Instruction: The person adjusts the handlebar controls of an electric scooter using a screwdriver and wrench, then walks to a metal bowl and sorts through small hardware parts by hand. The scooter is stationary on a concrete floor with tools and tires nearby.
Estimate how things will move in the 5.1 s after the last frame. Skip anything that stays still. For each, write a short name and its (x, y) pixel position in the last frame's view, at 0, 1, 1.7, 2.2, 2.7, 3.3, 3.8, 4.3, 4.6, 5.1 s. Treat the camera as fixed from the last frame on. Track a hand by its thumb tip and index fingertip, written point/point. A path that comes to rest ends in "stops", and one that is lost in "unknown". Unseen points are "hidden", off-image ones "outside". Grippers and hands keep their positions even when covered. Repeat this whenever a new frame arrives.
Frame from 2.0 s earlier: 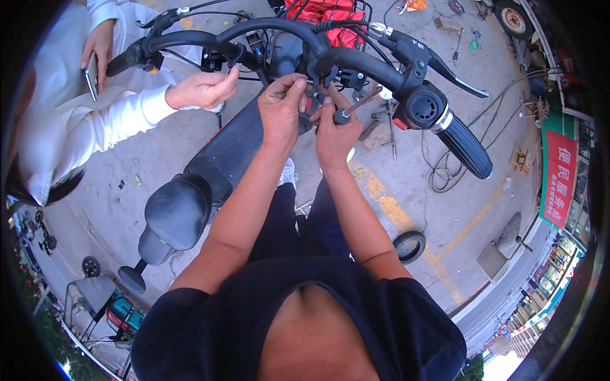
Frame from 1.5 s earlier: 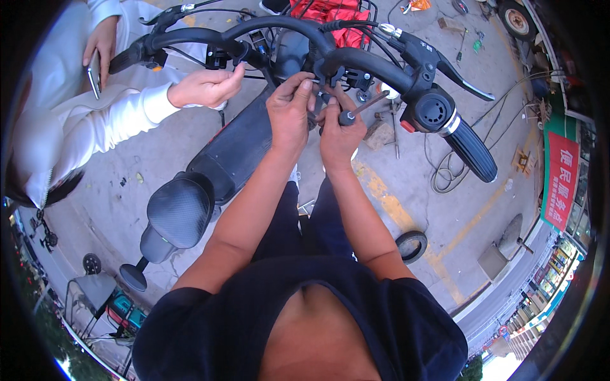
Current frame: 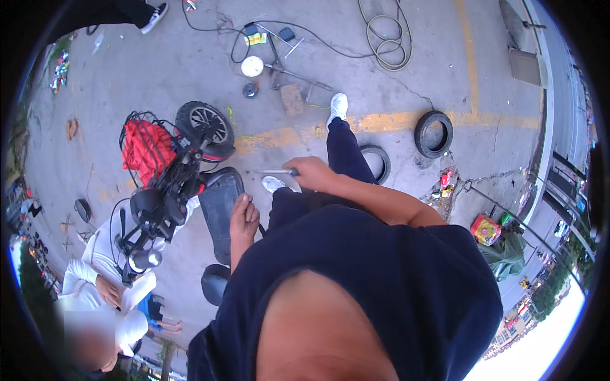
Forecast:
black-handled screwdriver: (286, 171) (442, 136) (453, 74) outside outside outside hidden hidden hidden outside
left hand: (244, 197)/(245, 197) (301, 95)/(301, 96) (326, 98)/(326, 100) (299, 39)/(299, 40) outside outside outside unknown
right hand: (295, 176)/(285, 167) (439, 132)/(441, 142) (454, 75)/(457, 79) outside/(420, 1) outside outside unknown

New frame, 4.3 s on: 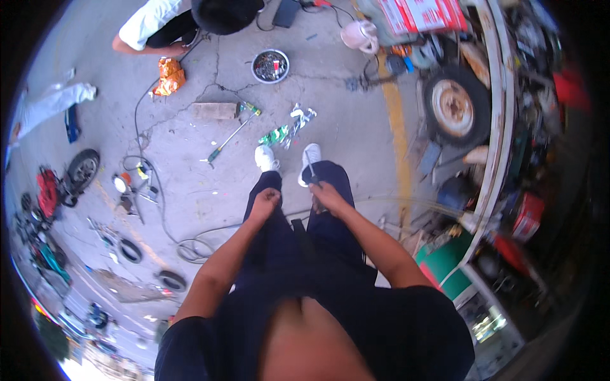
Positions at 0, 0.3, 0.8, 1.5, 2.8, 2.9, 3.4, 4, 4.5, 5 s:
black-handled screwdriver: (314, 176) (325, 169) (315, 118) (288, 95) stops
left hand: (279, 195)/(278, 193) (318, 201)/(311, 193) (310, 147)/(311, 151) (265, 82)/(267, 84) (278, 87)/(279, 88) (277, 89)/(278, 89) (271, 93)/(272, 91) (269, 90)/(270, 88) (269, 93)/(271, 91) (269, 87)/(272, 93)
right hand: (310, 185)/(312, 192) (323, 180)/(330, 180) (324, 125)/(329, 122) (297, 86)/(294, 82) (273, 66)/(272, 65) (276, 73)/(274, 72) (276, 72)/(275, 74) (276, 78)/(274, 79) (272, 73)/(263, 70) (286, 75)/(284, 75)

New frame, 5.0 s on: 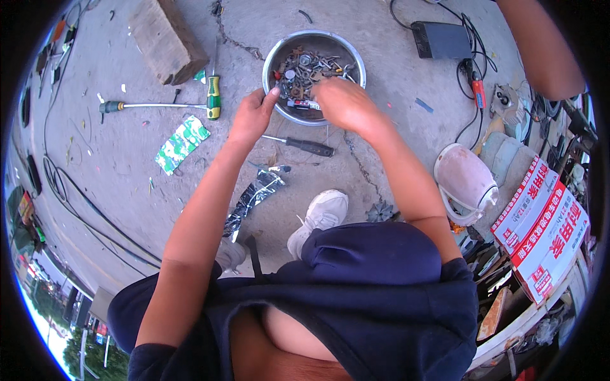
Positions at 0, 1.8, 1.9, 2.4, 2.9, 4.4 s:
right hand: (328, 104)/(323, 100) (319, 90)/(306, 82) (320, 88)/(306, 82) (317, 90)/(311, 84) (322, 95)/(307, 89) (317, 89)/(315, 78)

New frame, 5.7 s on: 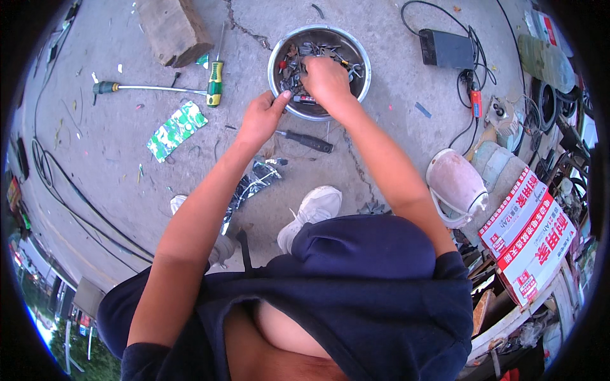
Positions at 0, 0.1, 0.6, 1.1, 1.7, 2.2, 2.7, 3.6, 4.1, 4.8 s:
small silver screw: hidden hidden hidden hidden (298, 89) hidden hidden (280, 102) (280, 100) (269, 95)
left hand: (289, 93)/(282, 110) (289, 93)/(282, 110) (288, 91)/(286, 101) (268, 77)/(270, 92) (291, 85)/(302, 94) (293, 98)/(277, 119) (293, 97)/(279, 117) (263, 73)/(300, 76) (263, 73)/(301, 74) (260, 89)/(273, 91)
right hand: (309, 76)/(310, 72) (309, 76)/(310, 71) (313, 71)/(314, 66) (333, 70)/(331, 68) (334, 84)/(330, 74) (323, 64)/(318, 57) (303, 71)/(301, 70) (334, 73)/(336, 70) (328, 85)/(324, 82) (317, 87)/(303, 78)

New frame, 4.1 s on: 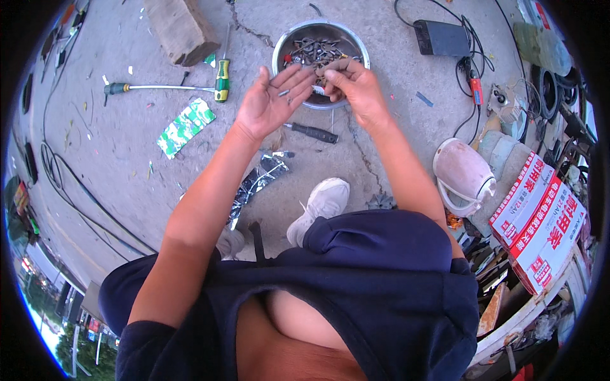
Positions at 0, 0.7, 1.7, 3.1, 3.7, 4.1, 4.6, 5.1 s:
left hand: (267, 67)/(303, 67) (265, 82)/(277, 83) (276, 86)/(284, 91) stops
right hand: (328, 75)/(325, 72) (319, 79)/(306, 72) (315, 93)/(314, 87) (320, 85)/(304, 74) (321, 74)/(309, 60) (320, 70)/(305, 51) (319, 72)/(304, 57) (329, 77)/(312, 61)

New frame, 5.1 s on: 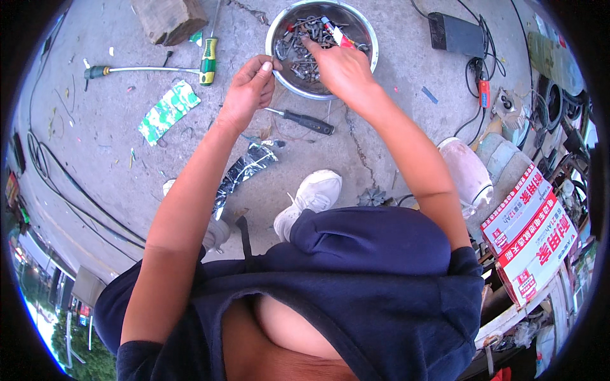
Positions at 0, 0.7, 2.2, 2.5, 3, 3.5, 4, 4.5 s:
right hand: (329, 62)/(312, 43) (326, 75)/(312, 68) (330, 62)/(310, 44) (331, 75)/(322, 73) (330, 71)/(324, 67) (338, 78)/(333, 78) (341, 75)/(330, 72) (325, 81)/(312, 78)

